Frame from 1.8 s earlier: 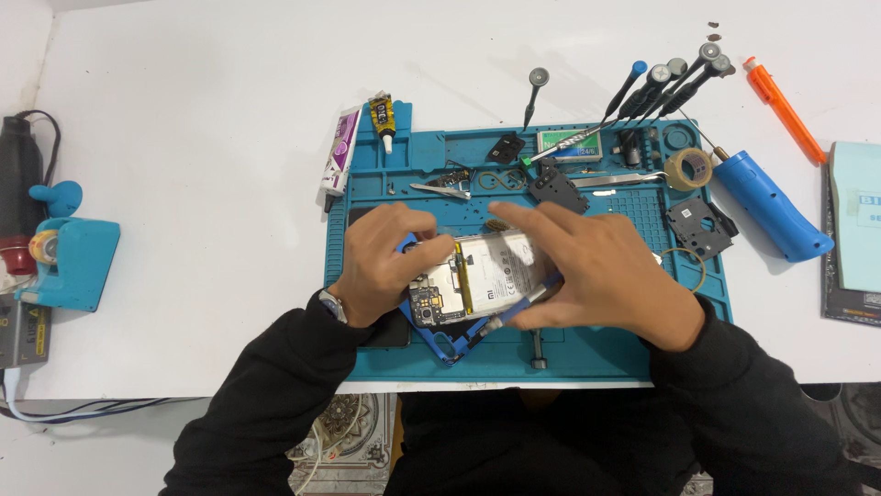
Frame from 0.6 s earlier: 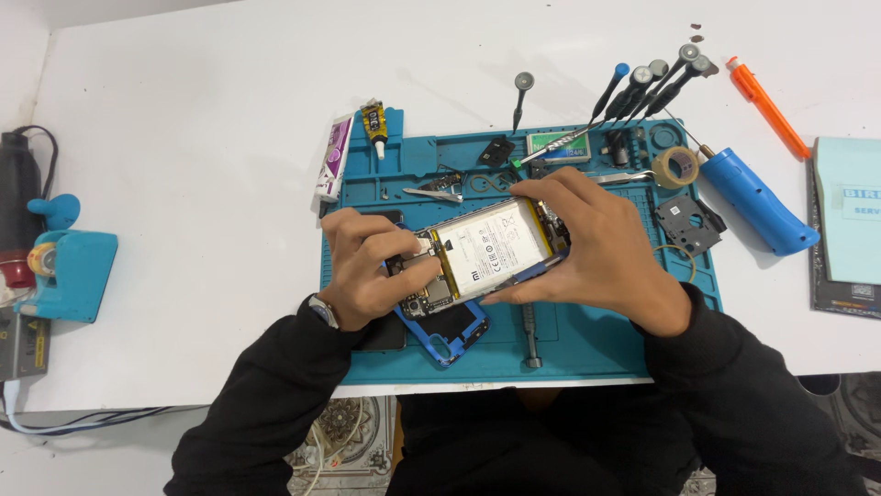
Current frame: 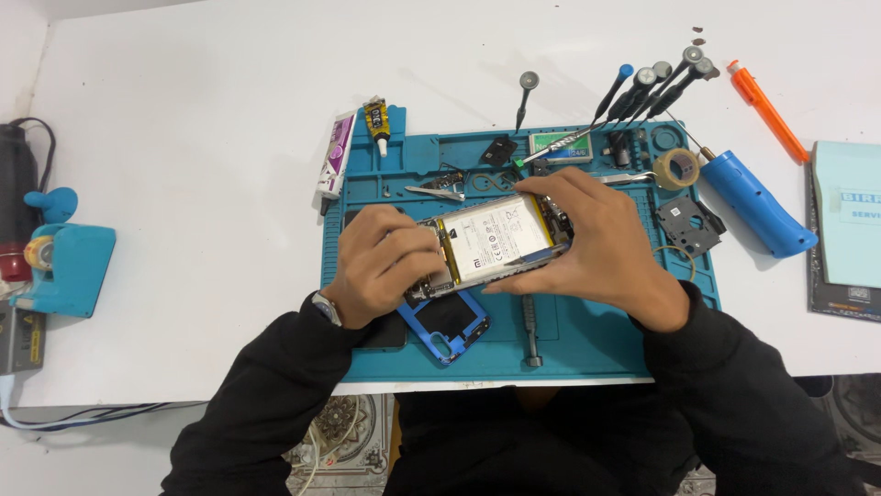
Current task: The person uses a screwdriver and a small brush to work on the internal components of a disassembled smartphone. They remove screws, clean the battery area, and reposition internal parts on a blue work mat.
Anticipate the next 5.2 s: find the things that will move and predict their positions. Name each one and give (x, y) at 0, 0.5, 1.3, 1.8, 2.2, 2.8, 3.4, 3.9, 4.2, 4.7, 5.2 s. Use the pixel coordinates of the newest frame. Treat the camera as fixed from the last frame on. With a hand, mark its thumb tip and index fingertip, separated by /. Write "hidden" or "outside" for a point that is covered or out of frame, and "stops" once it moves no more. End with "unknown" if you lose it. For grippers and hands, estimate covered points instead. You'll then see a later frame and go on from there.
opened smartphone with white battery: (482, 244) (481, 247) (466, 251) (478, 251) (479, 256) (477, 256) (474, 256) (472, 245) (473, 248) (466, 235) (472, 233)
thin blue pry tool: (530, 267) (539, 272) (678, 220) (865, 418) (827, 398) (776, 386) (768, 389) (593, 164) (574, 190) (566, 178) (568, 170)
left hand: (444, 262)/(432, 258) (439, 261)/(429, 262) (434, 253)/(428, 256) (435, 263)/(422, 271) (435, 264)/(421, 272) (436, 264)/(421, 275) (435, 264)/(420, 272) (430, 263)/(417, 268) (441, 265)/(427, 268) (424, 249)/(422, 236) (464, 305)/(431, 196)
right hand: (495, 296)/(520, 190) (498, 299)/(529, 186) (722, 180)/(657, 245) (785, 387)/(778, 419) (736, 377)/(737, 423) (730, 396)/(714, 418) (687, 379)/(668, 415) (566, 181)/(544, 163) (541, 184)/(523, 179) (531, 184)/(524, 176) (536, 186)/(535, 176)

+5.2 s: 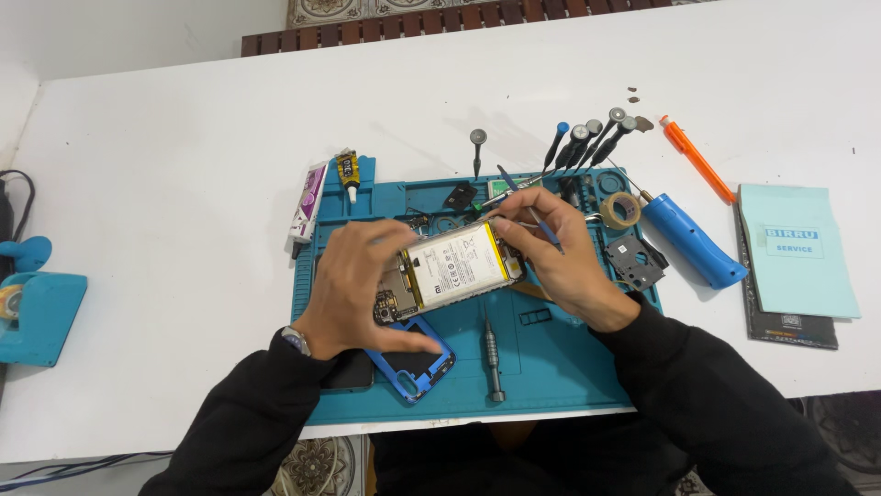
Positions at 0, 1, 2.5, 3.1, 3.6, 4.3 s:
opened smartphone with white battery: (443, 271) (334, 242) (305, 230) (312, 230) stops
thin blue pry tool: (531, 211) (528, 234) (572, 223) (560, 213) (559, 209) (557, 221)
left hand: (437, 343)/(401, 238) (267, 239)/(368, 188) (244, 236)/(352, 191) (259, 229)/(358, 189) (267, 229)/(360, 191) (276, 226)/(365, 190)
right hand: (503, 226)/(501, 217) (495, 271)/(504, 248) (541, 216)/(523, 202) (543, 196)/(554, 215) (546, 185)/(554, 212) (543, 194)/(541, 226)

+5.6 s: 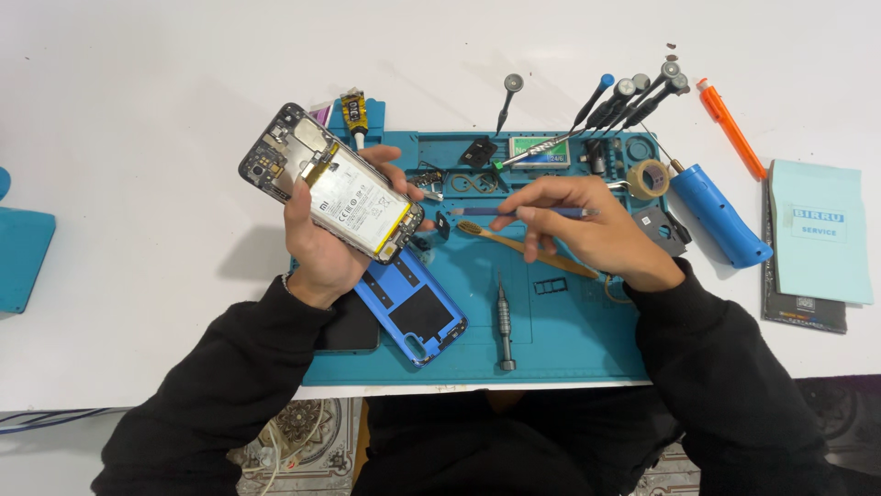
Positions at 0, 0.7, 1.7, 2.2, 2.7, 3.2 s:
opened smartphone with white battery: (330, 183) (352, 195) (357, 198) (386, 210) (390, 204) (401, 188)
thin blue pry tool: (526, 212) (477, 197) (491, 182) (485, 220) (494, 222) (501, 218)
small black phone speaker cover: (442, 225) (442, 225) (478, 217) (462, 256) stops
left hand: (291, 186)/(394, 158) (307, 192)/(418, 180) (333, 203)/(428, 181) (416, 255)/(422, 170) (423, 235)/(425, 169) (427, 250)/(425, 157)
right hand: (524, 213)/(505, 213) (473, 251)/(461, 210) (497, 210)/(489, 188) (490, 246)/(490, 227) (491, 248)/(493, 230) (497, 241)/(490, 226)

